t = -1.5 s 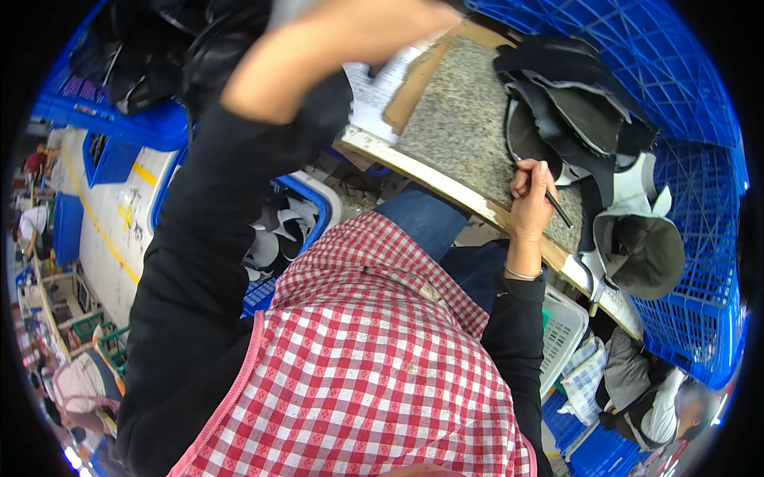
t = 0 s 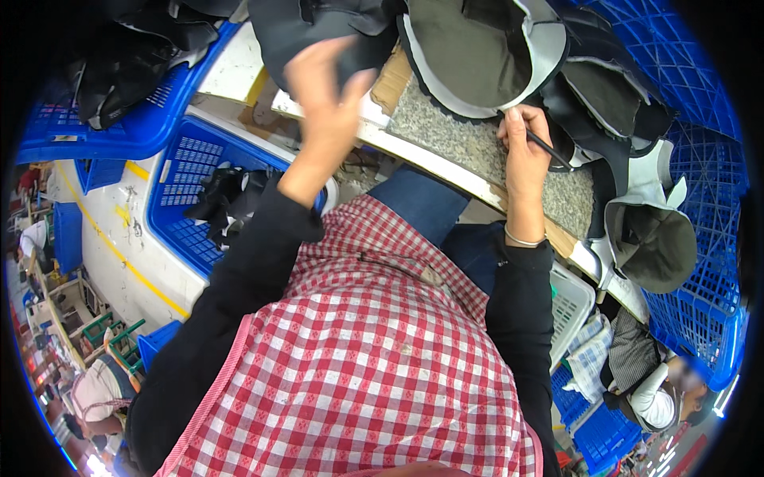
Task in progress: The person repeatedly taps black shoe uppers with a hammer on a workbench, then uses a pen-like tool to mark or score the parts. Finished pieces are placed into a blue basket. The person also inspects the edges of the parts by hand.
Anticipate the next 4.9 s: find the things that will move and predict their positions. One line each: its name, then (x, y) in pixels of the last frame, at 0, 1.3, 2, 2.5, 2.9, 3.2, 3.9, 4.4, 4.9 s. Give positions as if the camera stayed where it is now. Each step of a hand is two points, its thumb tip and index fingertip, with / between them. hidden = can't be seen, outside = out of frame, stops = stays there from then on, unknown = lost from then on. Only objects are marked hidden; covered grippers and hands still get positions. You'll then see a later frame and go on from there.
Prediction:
black marking pen: (543, 145) (528, 157) (519, 156) (543, 106) (523, 77) (721, 247) (587, 179) (575, 187) (473, 190)
black shoe upper: (322, 33) (469, 61) (462, 70) (454, 69) (417, 51) (680, 112) hidden hidden hidden
black shoe upper: (477, 54) (477, 54) (477, 54) (477, 54) outside hidden hidden hidden hidden
black shoe upper: hidden hidden hidden hidden hidden hidden (263, 194) (266, 185) (243, 122)
left hand: (369, 75)/(345, 51) (491, 101)/(481, 95) (494, 104)/(483, 97) (371, 115)/(361, 85) (399, 74)/(396, 57) (603, 74)/(601, 46) (278, 268)/(280, 270) (262, 187)/(265, 189) (171, 143)/(190, 134)
right hand: (508, 108)/(507, 114) (495, 130)/(504, 144) (494, 132)/(502, 144) (522, 86)/(556, 93) (526, 52)/(564, 64) (721, 216)/(722, 223) (613, 182)/(586, 150) (580, 164)/(556, 145) (446, 148)/(449, 142)

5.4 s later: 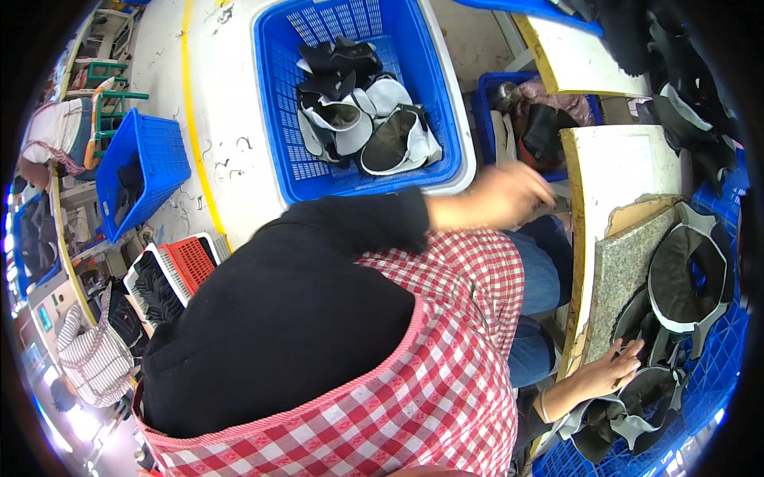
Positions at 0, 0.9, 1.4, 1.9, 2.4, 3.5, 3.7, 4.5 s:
black marking pen: (617, 353) (621, 358) (606, 261) (606, 322) (600, 370) (613, 326) (610, 339) (601, 416)
black shoe upper: (400, 141) (411, 143) (365, 71) (666, 266) (657, 239) (635, 247) (650, 268) hidden
left hand: (525, 204)/(539, 203) (398, 151)/(402, 150) outside (709, 267)/(723, 264) (607, 286)/(629, 272) (617, 272)/(632, 266) (680, 281)/(688, 266) unknown
right hand: (635, 366)/(638, 354) (638, 352)/(634, 343) (602, 233)/(612, 232) (632, 318)/(638, 315) (616, 347)/(618, 338) (620, 302)/(611, 310) (621, 331)/(618, 316) (606, 415)/(614, 396)

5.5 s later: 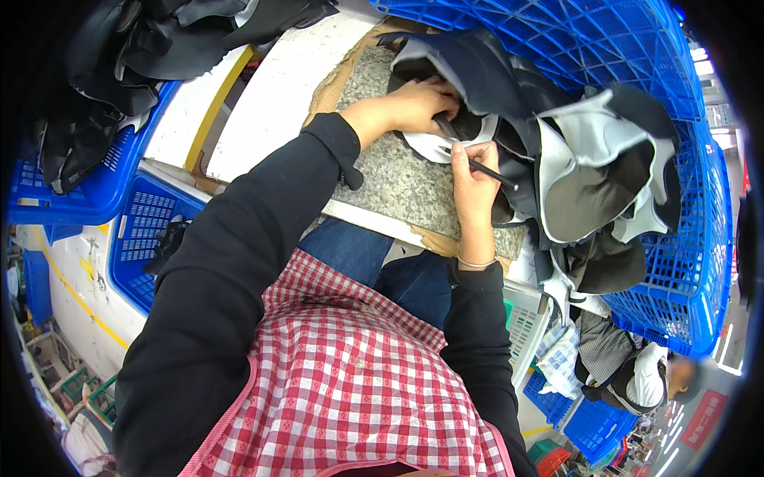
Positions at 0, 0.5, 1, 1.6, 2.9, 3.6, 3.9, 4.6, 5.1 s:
black marking pen: (483, 169) (481, 171) (490, 202) (490, 198) (454, 210) (418, 193) (428, 197) (429, 48) (602, 191)
black shoe upper: (460, 89) (458, 94) (435, 82) (435, 82) (435, 82) (435, 82) (435, 82) hidden hidden
black shoe upper: hidden hidden outside outside (347, 108) (340, 106) (334, 104) (338, 123) (428, 48)
black shoe upper: hidden hidden hidden hidden (197, 148) (197, 148) (197, 148) (206, 192) (353, 179)
left hand: (438, 135)/(446, 115) (445, 141)/(452, 117) (388, 91)/(396, 59) outside (393, 129)/(392, 117) (396, 136)/(401, 125) (395, 154)/(399, 129) (162, 138)/(178, 128) (401, 193)/(407, 139)
right hand: (454, 147)/(466, 157) (448, 146)/(460, 161) (456, 174)/(459, 177) (466, 170)/(455, 171) (426, 182)/(436, 179) (373, 180)/(389, 189) (387, 183)/(397, 189) (429, 22)/(439, 18) (594, 134)/(582, 95)

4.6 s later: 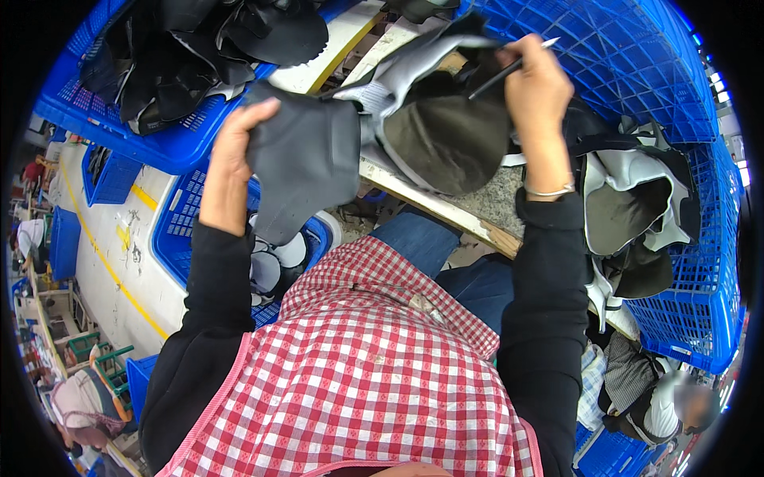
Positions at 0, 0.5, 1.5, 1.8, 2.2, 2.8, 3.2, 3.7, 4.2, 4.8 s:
black marking pen: (507, 72) (633, 186) (525, 205) (509, 198) (504, 198) (560, 256) (578, 214) (575, 171) (588, 222) (572, 228)
black shoe upper: (436, 119) (508, 71) hidden hidden hidden hidden hidden hidden hidden hidden
black shoe upper: (304, 157) (442, 168) (463, 138) (463, 138) (461, 138) (511, 73) (619, 196) stops
black shoe upper: hidden hidden (368, 77) (368, 77) (368, 77) (368, 77) (368, 77) (401, 30) (507, 106) (502, 107)
left hand: (271, 101)/(283, 99) (474, 189)/(481, 145) (476, 160)/(478, 143) (479, 149)/(483, 127) (480, 152)/(482, 128) outside/(473, 1) (573, 148)/(588, 136) (354, 23)/(353, 25) (535, 175)/(540, 157) (514, 128)/(523, 119)
right hand: (508, 51)/(516, 49) (625, 140)/(617, 114) (500, 189)/(502, 188) (474, 183)/(484, 190) (469, 184)/(478, 194) (531, 234)/(538, 240) (564, 197)/(558, 183) (566, 159)/(558, 144) (587, 199)/(585, 183) (568, 203)/(570, 189)

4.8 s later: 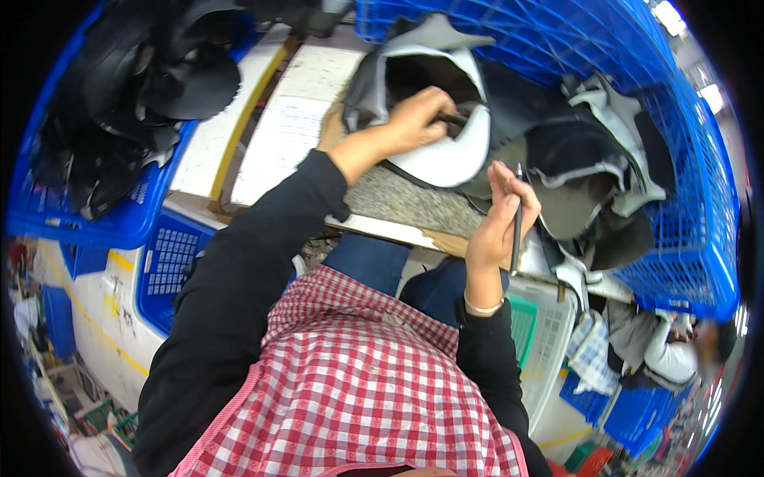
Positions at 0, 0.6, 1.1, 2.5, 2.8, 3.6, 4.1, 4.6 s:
black marking pen: (518, 221) (461, 141) (456, 142) (460, 203) (443, 187) (422, 182) (375, 139) (380, 155)
black shoe upper: (420, 105) (424, 70) (424, 74) (475, 110) stops
black shoe upper: hidden (210, 4) (157, 27) (352, 104) (378, 103) (374, 111) (367, 78) (375, 77)
black shoe upper: hidden hidden (228, 69) (228, 69) (228, 69) (228, 69) (228, 69) (244, 48)
left hand: (442, 123)/(449, 110) (230, 9)/(225, 22) unknown
right hand: (508, 194)/(509, 178) (451, 121)/(452, 115) (448, 119)/(449, 112) (437, 179)/(425, 171) (401, 176)/(414, 180) (392, 175)/(404, 182) (351, 125)/(349, 113) (356, 132)/(359, 125)

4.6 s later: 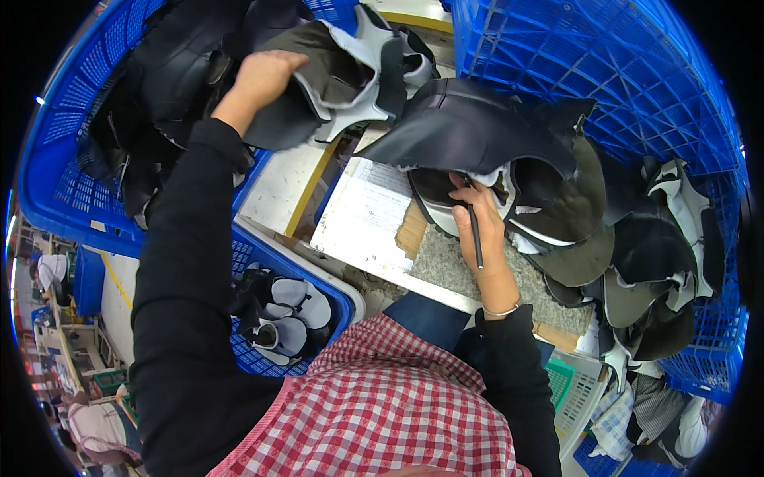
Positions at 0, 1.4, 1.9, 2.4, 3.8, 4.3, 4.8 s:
black marking pen: (475, 233) (531, 286) (526, 285) (516, 259) (497, 244) (552, 295) (531, 289)
black shoe upper: (475, 141) (539, 166) (539, 166) (539, 166) hidden hidden hidden
black shoe upper: (334, 78) (464, 217) (464, 219) (427, 251) (646, 268) stops
black shoe upper: hidden hidden hidden hidden (298, 137) (481, 204) (465, 206)
left hand: (283, 65)/(299, 52) (495, 249)/(496, 231) (494, 250)/(496, 230) (447, 319)/(464, 293) (365, 46)/(349, 41) (500, 278)/(507, 240) (495, 241)/(485, 226)
right hand: (455, 205)/(457, 194) (503, 269)/(511, 276) (502, 271)/(507, 278) (497, 247)/(506, 237) (477, 228)/(485, 218) (549, 282)/(546, 278) (534, 274)/(538, 287)

